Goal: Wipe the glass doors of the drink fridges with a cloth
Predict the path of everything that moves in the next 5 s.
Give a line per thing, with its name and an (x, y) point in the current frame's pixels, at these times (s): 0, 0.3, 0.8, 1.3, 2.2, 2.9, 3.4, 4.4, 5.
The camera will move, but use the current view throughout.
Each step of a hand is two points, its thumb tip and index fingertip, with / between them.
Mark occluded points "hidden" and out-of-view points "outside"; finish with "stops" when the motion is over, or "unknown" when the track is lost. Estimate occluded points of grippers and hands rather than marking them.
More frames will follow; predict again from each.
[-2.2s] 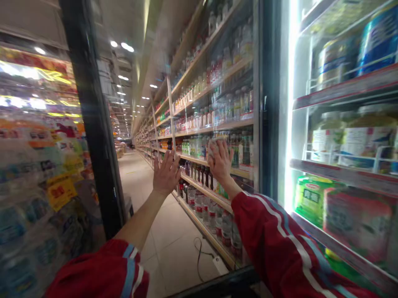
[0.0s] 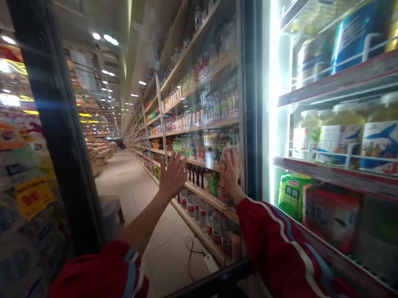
grey wiping cloth: (230, 155) (202, 160) (196, 158) (186, 158) (147, 174) (127, 179) (103, 189) (167, 180) (185, 181)
left hand: (185, 171)/(188, 157) (182, 172)/(183, 159) (169, 176)/(168, 163) (152, 180)/(151, 166) (138, 191)/(138, 176) (116, 205)/(109, 188) (93, 212)/(79, 195) (140, 211)/(135, 193) (173, 210)/(172, 193)
right hand: (222, 163)/(222, 153) (198, 173)/(196, 162) (191, 170)/(188, 159) (181, 169)/(179, 158) (146, 187)/(139, 178) (129, 193)/(119, 186) (105, 206)/(91, 198) (163, 193)/(159, 183) (181, 196)/(177, 186)

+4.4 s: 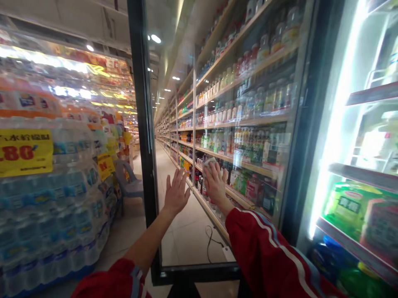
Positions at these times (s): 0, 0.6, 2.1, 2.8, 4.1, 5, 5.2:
grey wiping cloth: (210, 166) (224, 171) (282, 182) (260, 185) (241, 181) (185, 188) (198, 189)
left hand: (187, 187)/(187, 172) (213, 193)/(215, 178) (246, 199)/(249, 185) (244, 205)/(247, 191) (240, 199)/(241, 188) (194, 196)/(193, 185) (201, 198)/(202, 188)
right hand: (206, 177)/(203, 168) (219, 183)/(217, 174) (274, 187)/(278, 176) (253, 195)/(253, 184) (244, 182)/(244, 168) (231, 179)/(232, 167) (229, 180)/(231, 167)

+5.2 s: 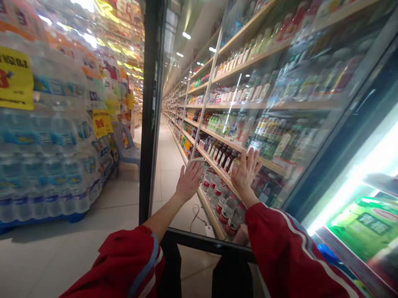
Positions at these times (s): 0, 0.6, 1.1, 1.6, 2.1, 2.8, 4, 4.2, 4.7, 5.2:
grey wiping cloth: (197, 166) (170, 166) (180, 166) (198, 166) (200, 168) (210, 170) (243, 186) (249, 188) (262, 197) (252, 205)
left hand: (198, 177)/(201, 166) (177, 176)/(176, 164) (185, 177)/(187, 165) (201, 179)/(206, 168) (202, 179)/(207, 168) (211, 182)/(219, 173) (212, 200)/(219, 188) (217, 203)/(223, 191) (231, 214)/(237, 202) (230, 218)/(237, 206)
right hand: (234, 164)/(241, 151) (206, 178)/(205, 166) (228, 182)/(231, 169) (238, 187)/(240, 172) (239, 189)/(241, 172) (237, 189)/(238, 174) (237, 195)/(236, 184) (242, 195)/(241, 184) (253, 204)/(257, 192) (243, 211)/(248, 199)

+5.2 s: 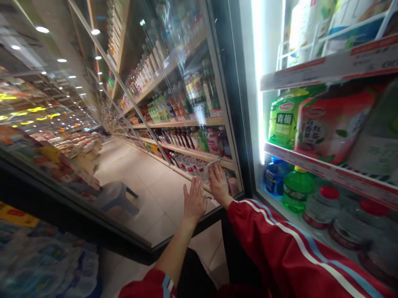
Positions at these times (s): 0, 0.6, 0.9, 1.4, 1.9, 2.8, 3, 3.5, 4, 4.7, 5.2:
grey wiping cloth: (215, 169) (201, 174) (200, 174) (168, 191) (144, 217) (99, 211) (90, 193) (94, 176) (104, 167) (126, 181) (139, 171)
left hand: (203, 195)/(202, 181) (189, 202)/(188, 188) (178, 208)/(174, 194) (157, 221)/(151, 207) (142, 236)/(133, 223) (116, 242)/(101, 232) (111, 237)/(95, 227) (108, 222)/(89, 210) (105, 199)/(81, 187) (119, 196)/(101, 183) (133, 193)/(120, 179)
right hand: (212, 179)/(208, 168) (201, 185)/(195, 175) (198, 183)/(192, 174) (176, 200)/(164, 196) (153, 224)/(141, 223) (111, 218)/(94, 218) (101, 207)/(82, 200) (108, 188)/(86, 184) (117, 180)/(97, 176) (138, 187)/(123, 188) (149, 180)/(134, 178)

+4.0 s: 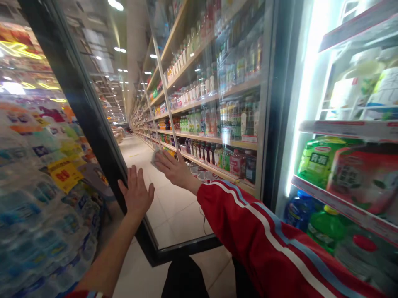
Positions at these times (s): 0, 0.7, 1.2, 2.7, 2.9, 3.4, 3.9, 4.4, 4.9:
grey wiping cloth: (160, 158) (170, 174) (181, 169) (214, 154) (210, 167) (223, 164) (230, 156) (239, 154) (251, 151)
left hand: (152, 183)/(141, 168) (162, 185)/(154, 170) (172, 185)/(167, 171) (200, 186)/(199, 173) (205, 186)/(204, 172) (214, 187)/(214, 173) (219, 183)/(218, 169) (221, 182)/(223, 168) (224, 180)/(227, 166)
right hand: (165, 171)/(154, 163) (177, 182)/(166, 179) (186, 179)/(177, 173) (214, 166)/(208, 157) (212, 176)/(205, 169) (222, 174)/(216, 165) (229, 167)/(224, 158) (236, 165)/(233, 153) (247, 160)/(247, 148)

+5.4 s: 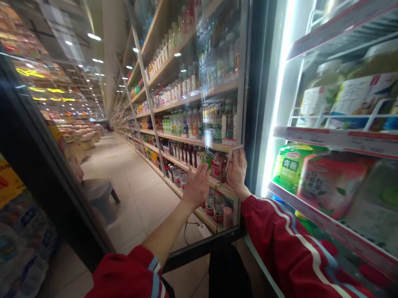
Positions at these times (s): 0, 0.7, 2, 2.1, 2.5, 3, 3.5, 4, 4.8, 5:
grey wiping cloth: (236, 154) (224, 146) (231, 106) (223, 113) (218, 126) (197, 137) (139, 143) (89, 156) (116, 147) (90, 147)
left hand: (208, 184)/(211, 170) (207, 169)/(210, 155) (215, 145)/(218, 131) (218, 144)/(220, 128) (224, 142)/(225, 130) (203, 153)/(204, 141) (151, 156)/(147, 141) (109, 165)/(97, 150) (129, 161)/(124, 145) (112, 156)/(96, 140)
right hand: (231, 163)/(234, 150) (222, 155)/(224, 141) (227, 114)/(229, 98) (221, 124)/(221, 109) (238, 132)/(240, 117) (214, 134)/(214, 120) (170, 147)/(163, 134) (172, 147)/(164, 135) (143, 155)/(129, 144) (143, 155)/(129, 143)

